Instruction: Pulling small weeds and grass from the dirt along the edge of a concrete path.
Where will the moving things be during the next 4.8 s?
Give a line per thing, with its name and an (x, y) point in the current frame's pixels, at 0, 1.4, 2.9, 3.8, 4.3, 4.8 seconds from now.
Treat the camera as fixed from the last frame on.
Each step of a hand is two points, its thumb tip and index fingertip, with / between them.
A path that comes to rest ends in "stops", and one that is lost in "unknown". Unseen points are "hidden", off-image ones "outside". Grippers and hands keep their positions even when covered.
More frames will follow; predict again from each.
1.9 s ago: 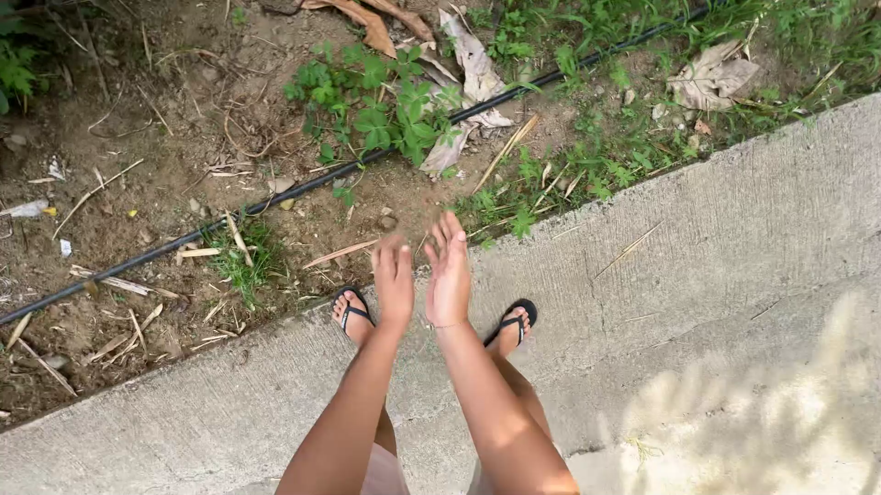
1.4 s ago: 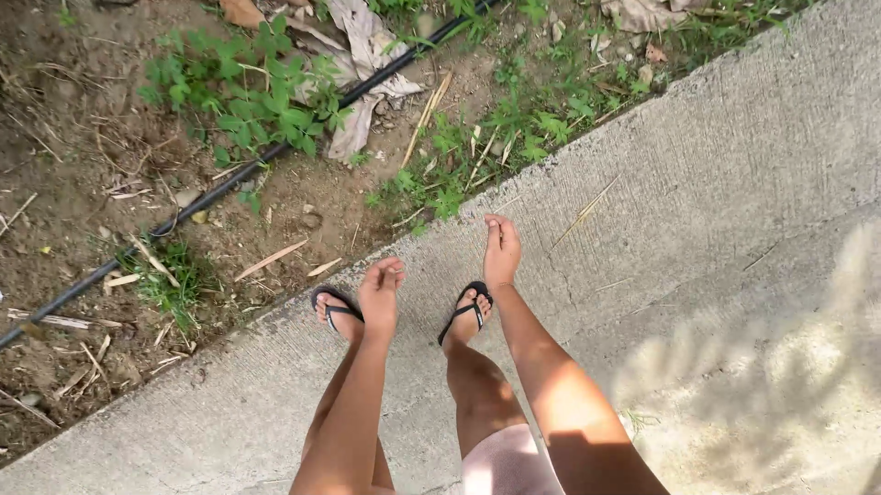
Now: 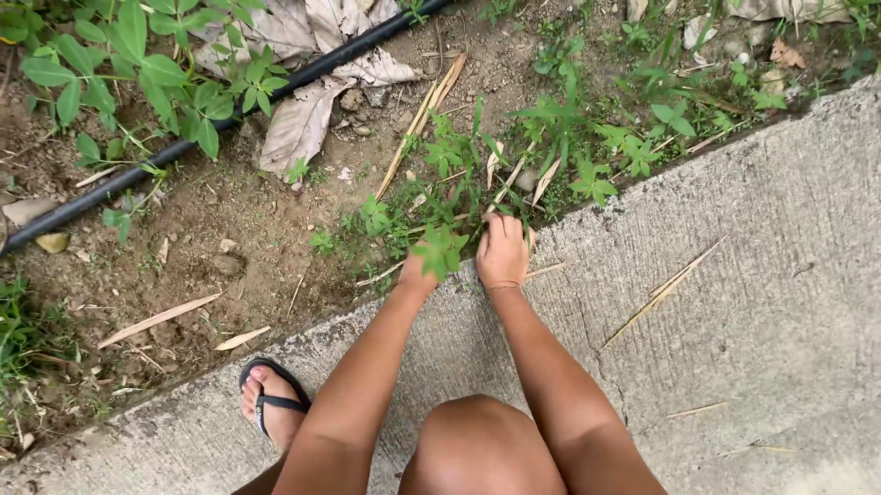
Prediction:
bunch of leafy green weeds: (429, 237) (418, 223) (409, 222) (399, 206) (364, 196) (414, 194)
left hand: (447, 245)/(448, 237) (437, 252)/(422, 225) (408, 240)/(415, 229) (391, 229)/(398, 211) (338, 217)/(334, 203) (413, 213)/(387, 176)

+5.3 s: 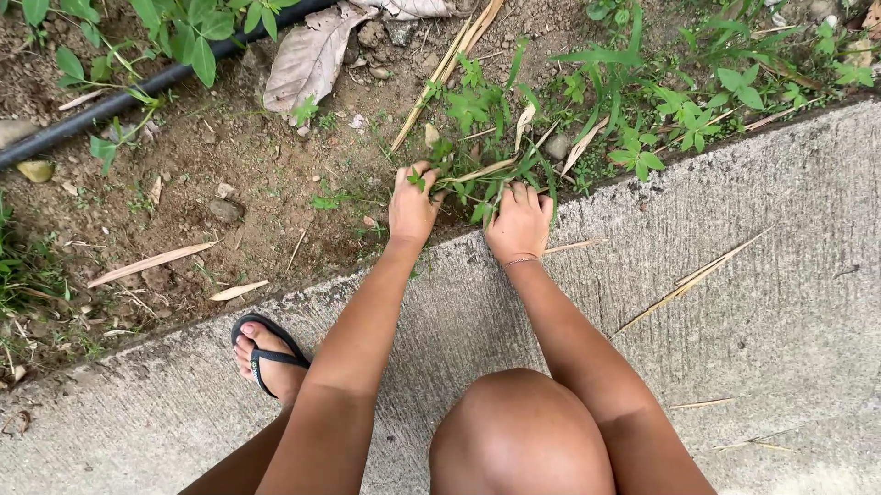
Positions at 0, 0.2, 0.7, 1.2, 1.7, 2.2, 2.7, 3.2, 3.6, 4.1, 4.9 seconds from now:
bunch of leafy green weeds: (452, 182) (453, 180) (386, 182) (443, 189) (467, 174) (457, 149) (374, 137) (441, 96) (431, 120) (475, 111) (501, 135)
left hand: (440, 197)/(434, 172) (430, 193)/(432, 175) (389, 148)/(401, 150) (432, 190)/(434, 178) (442, 178)/(452, 144) (436, 153)/(423, 122) (414, 134)/(407, 126) (431, 111)/(424, 101) (444, 106)/(441, 96) (453, 95)/(455, 88) (465, 145)/(486, 94)

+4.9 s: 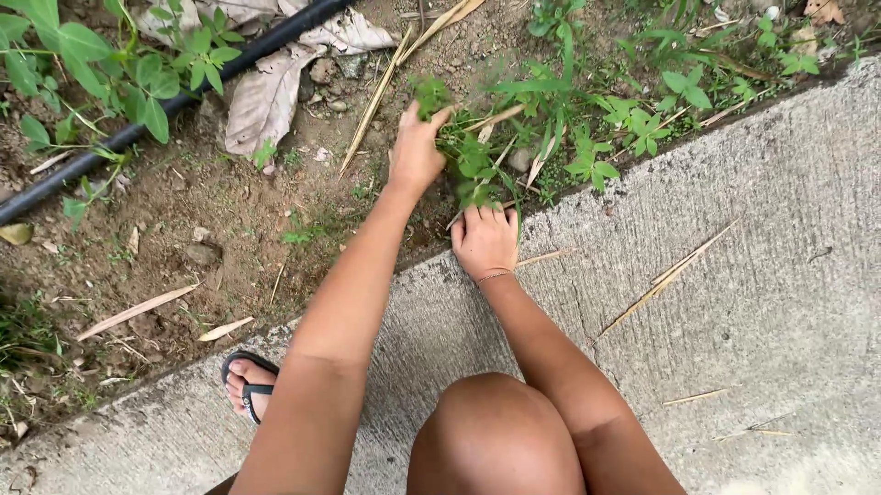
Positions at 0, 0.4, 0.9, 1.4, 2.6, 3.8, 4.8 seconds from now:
bunch of leafy green weeds: (465, 144) (434, 134) (257, 136) (276, 244) (342, 217) (337, 182) (394, 207)
left hand: (430, 156)/(446, 105) (427, 132)/(434, 124) (288, 121)/(267, 118) (296, 224)/(290, 228) (334, 226)/(331, 213) (329, 188)/(330, 181) (363, 210)/(369, 199)
right hand: (460, 219)/(468, 213) (462, 217)/(467, 206) (463, 211)/(469, 201) (471, 206)/(478, 201) stops

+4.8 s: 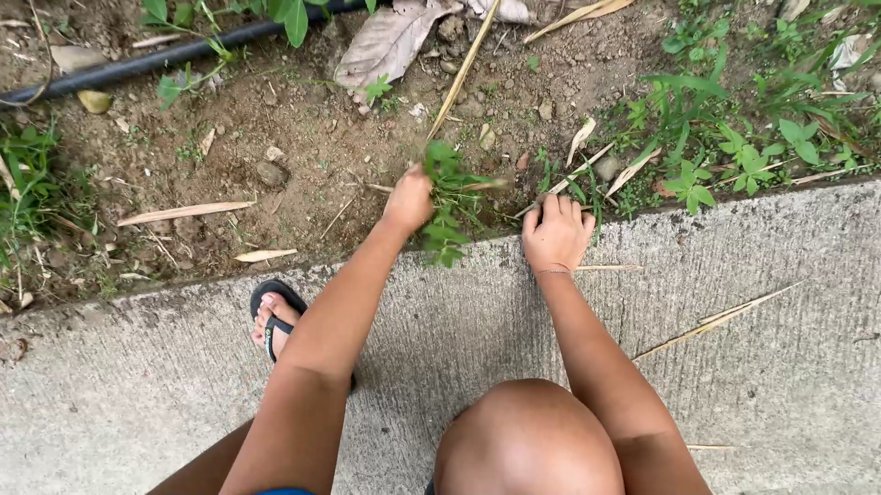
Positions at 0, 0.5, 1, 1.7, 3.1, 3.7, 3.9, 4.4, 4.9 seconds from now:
bunch of leafy green weeds: (446, 199) (416, 222) (389, 193) (414, 225) (395, 90) (321, 115) (349, 91) (301, 84) (85, 123)
left hand: (416, 196)/(424, 187) (393, 227)/(414, 195) (386, 210)/(387, 207) (385, 226)/(399, 209) (382, 93)/(379, 90) (329, 113)/(337, 113) (321, 100)/(333, 94) (294, 88)/(301, 87) (100, 148)/(84, 146)
right hand: (537, 206)/(540, 204) (537, 206)/(541, 202) (537, 206)/(540, 204) (539, 205)/(541, 203) (544, 195)/(549, 192) (545, 198)/(549, 196) (547, 201)/(551, 199) (553, 199)/(558, 195) (571, 191)/(578, 190)

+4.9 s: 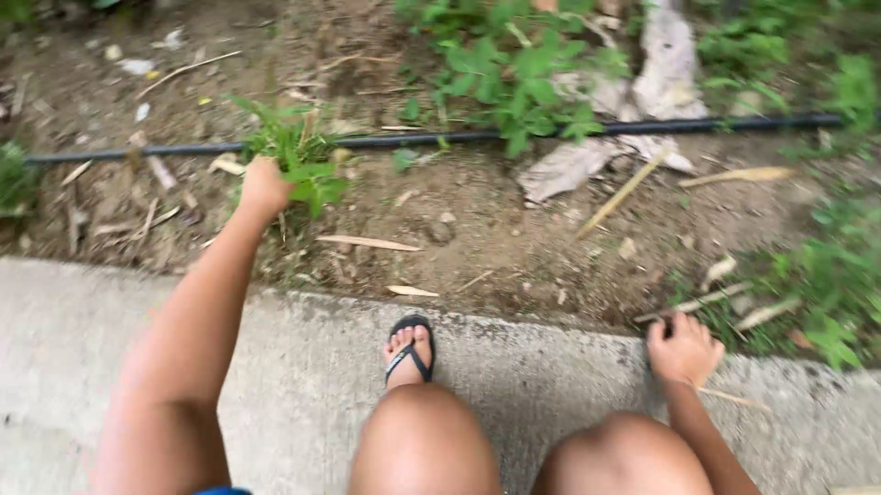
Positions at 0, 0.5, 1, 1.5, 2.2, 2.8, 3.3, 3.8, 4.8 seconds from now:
bunch of leafy green weeds: (292, 154) outside hidden hidden hidden hidden hidden hidden hidden
broad-leaved weed sprig: (571, 117) (571, 117) (571, 117) (624, 107) (585, 101) (623, 122) (519, 360) (255, 283) hidden
left hand: (299, 175)/(288, 170) (264, 184)/(265, 176) (530, 208)/(535, 199) (589, 135)/(572, 135) (541, 145)/(546, 137) (582, 190)/(582, 185) (499, 353)/(495, 335) (299, 308)/(281, 310) (483, 206)/(485, 207)
right hand: (657, 321)/(663, 322) (691, 382)/(685, 367) (657, 282)/(659, 270) (610, 299)/(609, 291) (610, 308)/(610, 306) (632, 284)/(630, 276) (585, 292)/(584, 283) (441, 324)/(436, 316) (526, 322)/(522, 313)

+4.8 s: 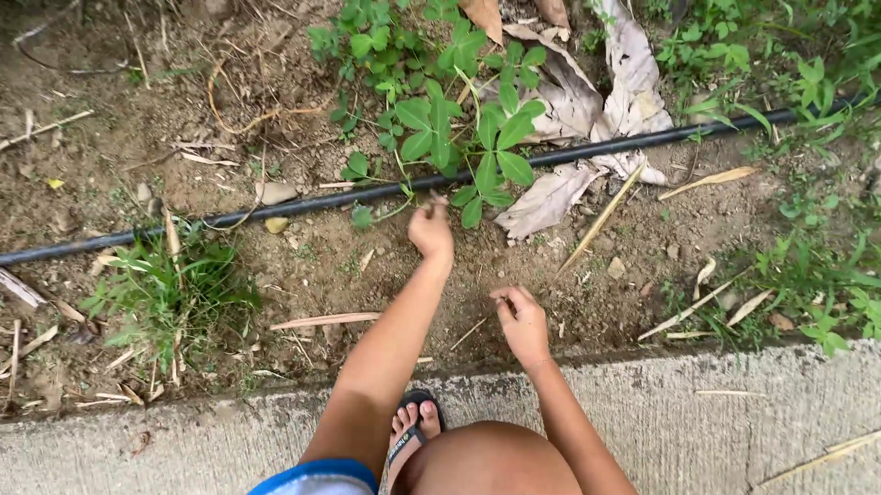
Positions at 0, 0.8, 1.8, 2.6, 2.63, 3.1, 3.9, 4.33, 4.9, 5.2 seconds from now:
small tuft of grass: (695, 313) (695, 313) (695, 313) (695, 313) (695, 313) (695, 313) (695, 313) (714, 357) (693, 360) (678, 352)
left hand: (439, 200)/(441, 201) (449, 219)/(442, 215) (351, 75)/(342, 74) (388, 117)/(381, 121) (402, 138)/(395, 139) (615, 331)/(618, 325) (695, 333)/(698, 330) (727, 357)/(744, 349) (707, 356)/(727, 351) (695, 349)/(702, 349)
right hand: (500, 302)/(495, 294) (504, 302)/(500, 295) (506, 318)/(501, 310) (502, 326)/(498, 318) (501, 328)/(498, 320) (629, 383)/(627, 374) (721, 384)/(733, 378) (717, 384)/(730, 381) (717, 380)/(730, 377) (713, 379)/(722, 376)

